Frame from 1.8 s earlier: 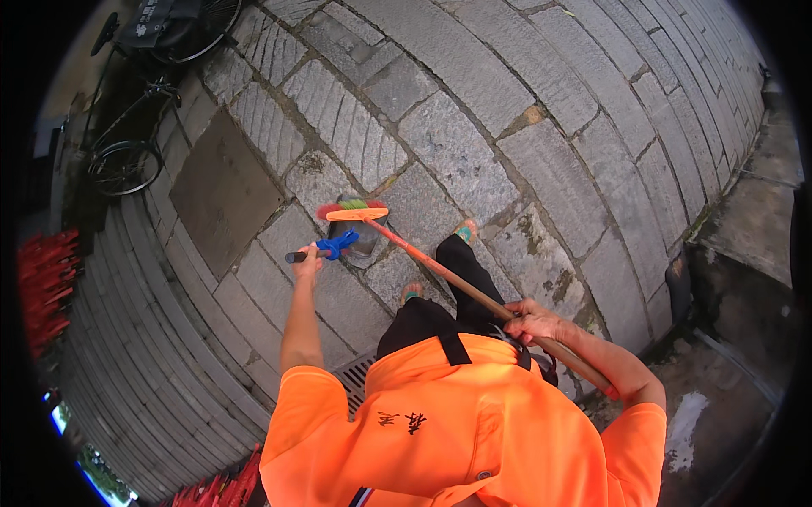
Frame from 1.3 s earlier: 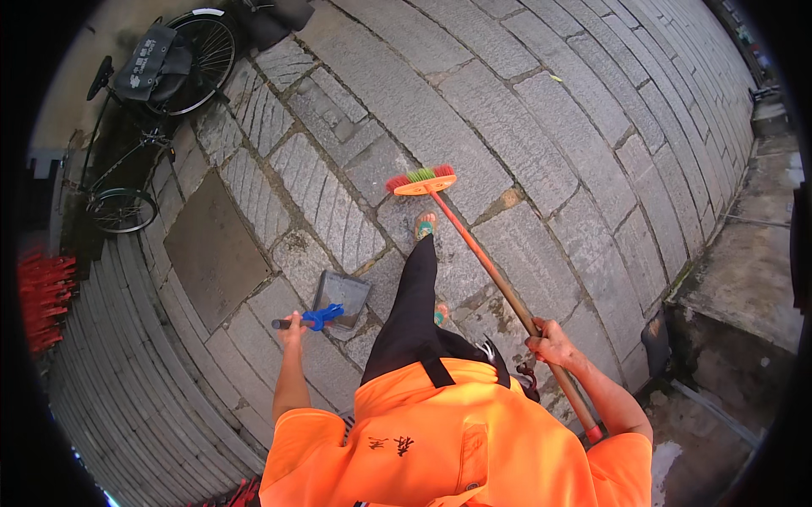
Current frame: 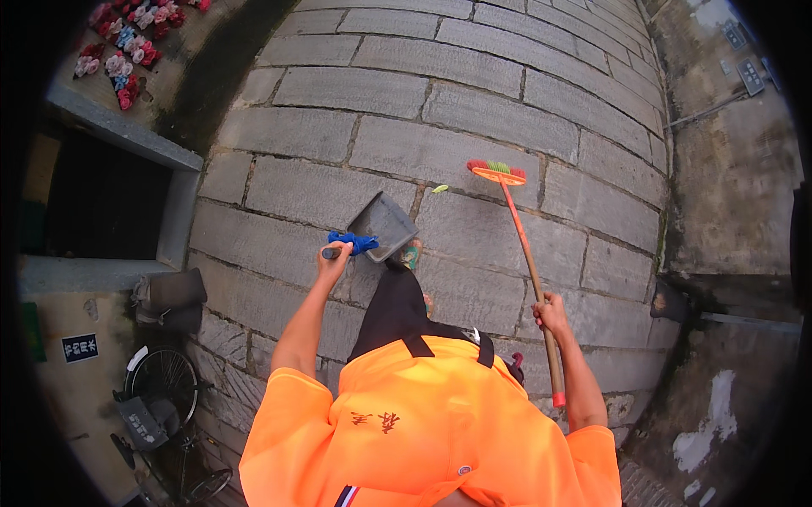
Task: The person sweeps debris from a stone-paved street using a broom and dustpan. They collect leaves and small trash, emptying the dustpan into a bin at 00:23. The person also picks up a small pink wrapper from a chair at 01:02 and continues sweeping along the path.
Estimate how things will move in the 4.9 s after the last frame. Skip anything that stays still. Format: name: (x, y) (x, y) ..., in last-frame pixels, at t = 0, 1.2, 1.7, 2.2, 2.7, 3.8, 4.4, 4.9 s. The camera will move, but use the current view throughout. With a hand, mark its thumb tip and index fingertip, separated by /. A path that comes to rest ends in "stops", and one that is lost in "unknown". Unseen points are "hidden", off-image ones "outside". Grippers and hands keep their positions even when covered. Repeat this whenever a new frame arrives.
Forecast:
orange broom with red and green bristles: (524, 247) (604, 144) (592, 101) (592, 69) (583, 4) outside outside outside
gray dustpan with blue-wrapped long handle: (376, 232) (437, 99) (469, 43) (482, 4) outside outside outside outside
left hand: (349, 245)/(348, 251) (404, 86)/(402, 94) (439, 31)/(437, 36) outside outside outside outside outside
right hand: (535, 305)/(535, 299) (605, 157)/(608, 160) (589, 100)/(588, 100) (589, 70)/(589, 68) (581, 6)/(581, 5) outside outside outside

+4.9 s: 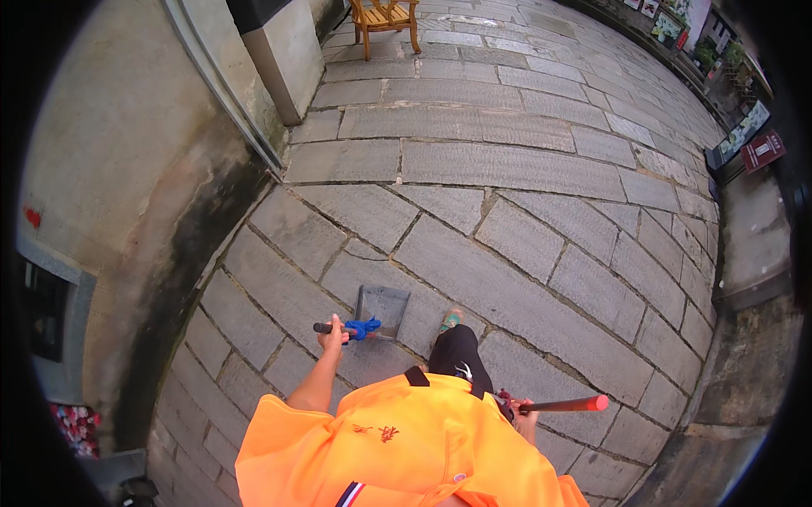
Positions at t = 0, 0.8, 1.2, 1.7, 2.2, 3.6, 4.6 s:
orange broom with red and green bristles: (552, 407) (534, 202) (510, 100) (471, 41) (437, 23) (448, 17) (367, 53)
gray dustpan with blue-wrapped long handle: (377, 317) (373, 201) (375, 147) (388, 78) (391, 55) (403, 48) (376, 96)
left hand: (334, 316)/(339, 325) (337, 205)/(340, 214) (347, 145)/(351, 154) (364, 78)/(366, 83) (375, 55)/(376, 60) (388, 51)/(391, 54) (377, 103)/(381, 105)
right hand: (530, 398)/(526, 400) (535, 199)/(541, 197) (527, 101)/(515, 101) (479, 44)/(477, 46) (451, 25)/(450, 28) (486, 10)/(482, 15) (399, 33)/(394, 37)

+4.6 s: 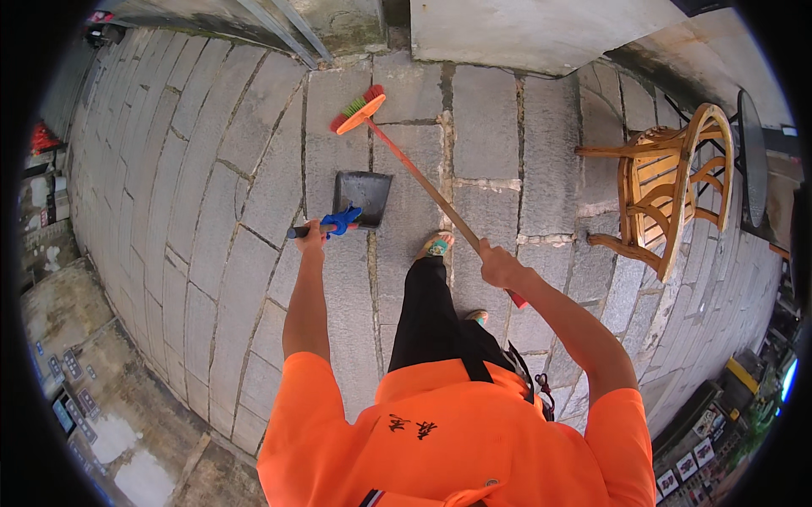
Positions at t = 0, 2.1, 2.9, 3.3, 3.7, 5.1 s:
orange broom with red and green bristles: (425, 185) (562, 366) (523, 448) (527, 441) (549, 435) (650, 414)
gray dustpan with blue-wrapped long handle: (357, 205) (420, 245) (589, 345) (613, 374) (628, 372) (702, 370)
left hand: (315, 217)/(315, 222) (395, 235)/(389, 240) (598, 324)/(592, 320) (638, 351)/(630, 349) (658, 352)/(649, 350) (707, 372)/(702, 369)
right hand: (489, 262)/(487, 244) (529, 437)/(532, 426) (485, 457)/(484, 454) (510, 442)/(509, 443) (548, 433)/(546, 430) (654, 409)/(653, 409)

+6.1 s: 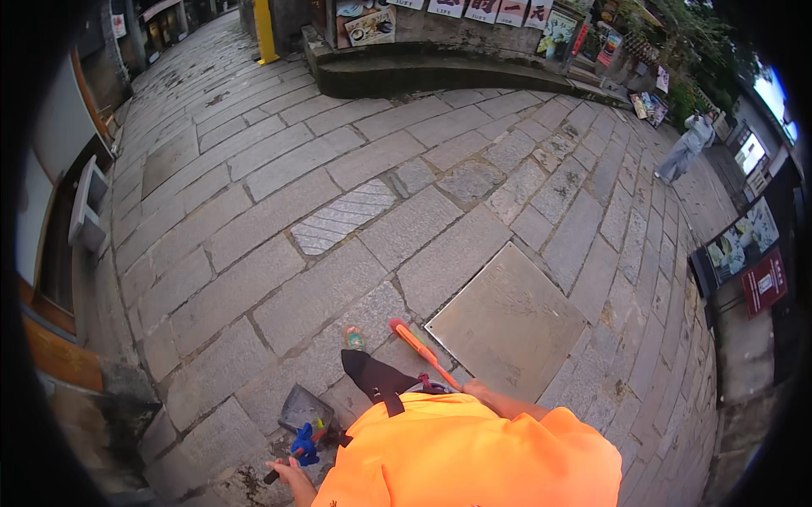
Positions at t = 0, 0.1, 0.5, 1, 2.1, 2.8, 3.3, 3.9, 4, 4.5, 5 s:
orange broom with red and green bristles: (434, 364) (413, 350) (335, 270) (268, 236) (219, 146) (205, 135) (205, 99) (171, 79) (168, 79) (166, 70) (172, 67)
gray dustpan with blue-wrapped long handle: (306, 421) (287, 413) (225, 365) (183, 303) (155, 203) (155, 150) (153, 132) (155, 118) (154, 115) (153, 104) (155, 100)
left hand: (265, 461)/(279, 460) (253, 455)/(267, 454) (202, 403)/(215, 403) (162, 331)/(172, 333) (132, 218)/(138, 221) (132, 159)/(136, 162) (131, 137)/(135, 139) (135, 123)/(139, 124) (135, 120)/(138, 121) (137, 108)/(140, 109) (141, 105)/(144, 105)
right hand: (453, 389)/(458, 391) (439, 378)/(448, 381) (361, 277)/(366, 285) (286, 245)/(289, 251) (222, 152)/(221, 153) (207, 129)/(209, 135) (203, 101)/(203, 101) (175, 76)/(174, 78) (172, 76)/(171, 77) (173, 66)/(173, 68) (178, 61)/(178, 63)

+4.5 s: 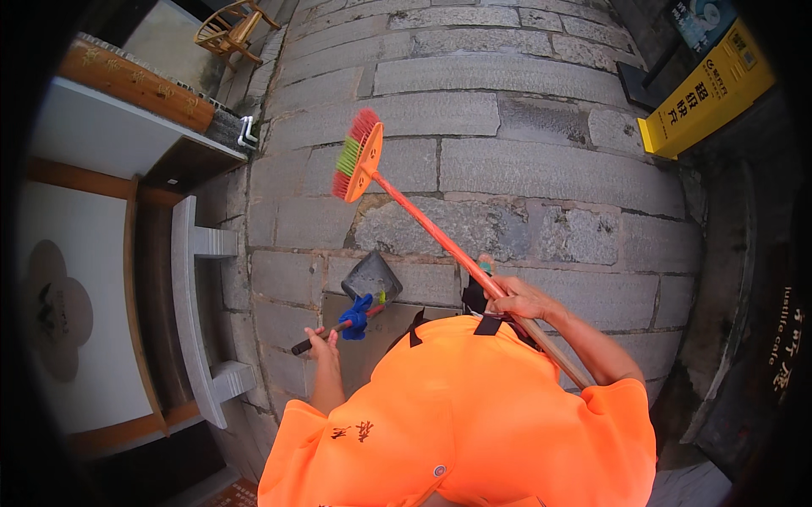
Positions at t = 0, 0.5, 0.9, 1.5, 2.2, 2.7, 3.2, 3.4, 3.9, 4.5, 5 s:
orange broom with red and green bristles: (444, 241) (474, 126) (460, 35) (419, 4) outside outside outside outside outside outside outside
gray dustpan with blue-wrapped long handle: (368, 289) (382, 238) (358, 169) (330, 97) (315, 60) (304, 29) (295, 22) stops
left hand: (304, 325)/(319, 328) (315, 241)/(330, 245) (303, 152)/(315, 156) (283, 75)/(292, 77) (270, 36)/(277, 38) (272, 9)/(276, 12) stops
right hand: (494, 311)/(492, 302) (519, 169)/(517, 172) (473, 60)/(474, 61) (425, 9)/(428, 11) outside outside outside outside outside outside outside

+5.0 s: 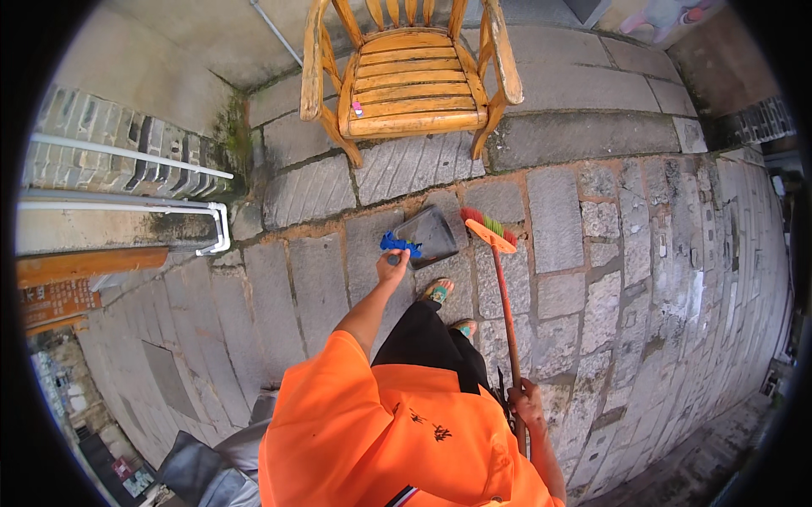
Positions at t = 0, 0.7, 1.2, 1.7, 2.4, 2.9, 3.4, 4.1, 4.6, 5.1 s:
orange broom with red and green bristles: (507, 317) (527, 328) (538, 271) (466, 278) (536, 256) (553, 216) (534, 162) (509, 98) (540, 68) (586, 28)
gray dustpan with blue-wrapped long handle: (420, 238) (386, 256) (392, 239) (392, 237) stops
small pink lighter: (357, 108) (357, 108) (357, 108) (357, 108) (357, 108) (357, 108) (357, 110) (395, 62) (561, 11) (606, 20)
left hand: (406, 249)/(401, 253) (353, 262)/(350, 267) (360, 250)/(358, 254) (362, 249)/(361, 254) (368, 274)/(363, 278) (372, 201)/(372, 205) (365, 127)/(352, 130) (392, 85)/(395, 85) (544, 36)/(537, 30) (595, 49)/(590, 30)
right hand: (512, 391)/(512, 392) (527, 367)/(526, 371) (538, 301)/(537, 299) (515, 349)/(512, 327) (554, 289)/(554, 287) (581, 259)/(578, 257) (577, 203)/(577, 203) (538, 122)/(527, 109) (557, 46)/(546, 42) (593, 64)/(577, 53)

